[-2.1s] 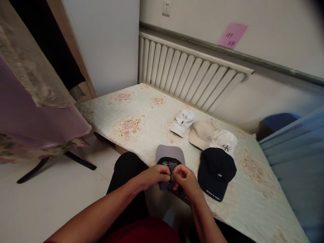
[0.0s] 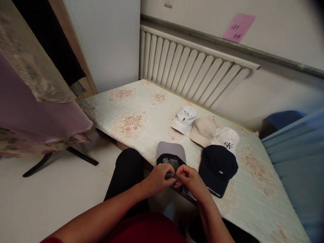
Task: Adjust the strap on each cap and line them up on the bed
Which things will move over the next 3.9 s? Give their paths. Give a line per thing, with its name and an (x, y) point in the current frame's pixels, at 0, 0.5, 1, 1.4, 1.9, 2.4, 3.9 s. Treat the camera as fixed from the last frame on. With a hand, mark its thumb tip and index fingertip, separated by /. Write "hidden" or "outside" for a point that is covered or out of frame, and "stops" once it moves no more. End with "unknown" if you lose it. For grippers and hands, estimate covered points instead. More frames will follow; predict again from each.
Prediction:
left hand: (173, 179)/(173, 177) (173, 179)/(172, 177) (171, 178)/(171, 176) (171, 179)/(171, 177) (169, 181)/(169, 178) (168, 178)/(167, 178) (161, 184)/(164, 186)
right hand: (175, 174)/(177, 175) (175, 174)/(177, 174) (175, 176)/(175, 173) (174, 178)/(174, 173) (171, 181)/(171, 177) (174, 178)/(174, 177) (188, 161)/(188, 162)

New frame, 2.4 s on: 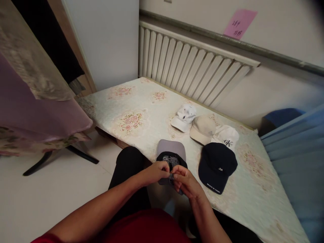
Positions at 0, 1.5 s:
left hand: (169, 175)/(168, 175) (162, 181)/(165, 183)
right hand: (174, 175)/(174, 174) (188, 159)/(188, 159)

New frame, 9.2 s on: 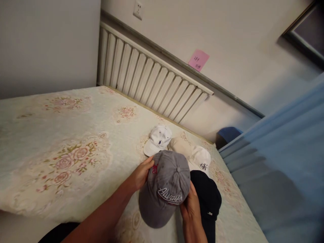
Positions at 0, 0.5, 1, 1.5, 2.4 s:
left hand: (156, 162)/(159, 155) (157, 163)/(159, 163) (150, 178)/(150, 173) (145, 188)/(146, 176) (138, 213)/(139, 201)
right hand: (181, 182)/(183, 174) (180, 179)/(178, 177) (180, 199)/(179, 194) (179, 205)/(178, 197) (184, 230)/(177, 219)

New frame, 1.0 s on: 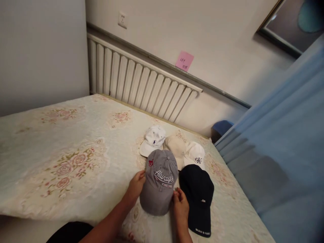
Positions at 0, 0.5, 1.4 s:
left hand: (146, 176)/(147, 171) (142, 185)/(143, 174) (136, 208)/(137, 197)
right hand: (176, 192)/(176, 188) (175, 198)/(174, 190) (179, 218)/(174, 210)

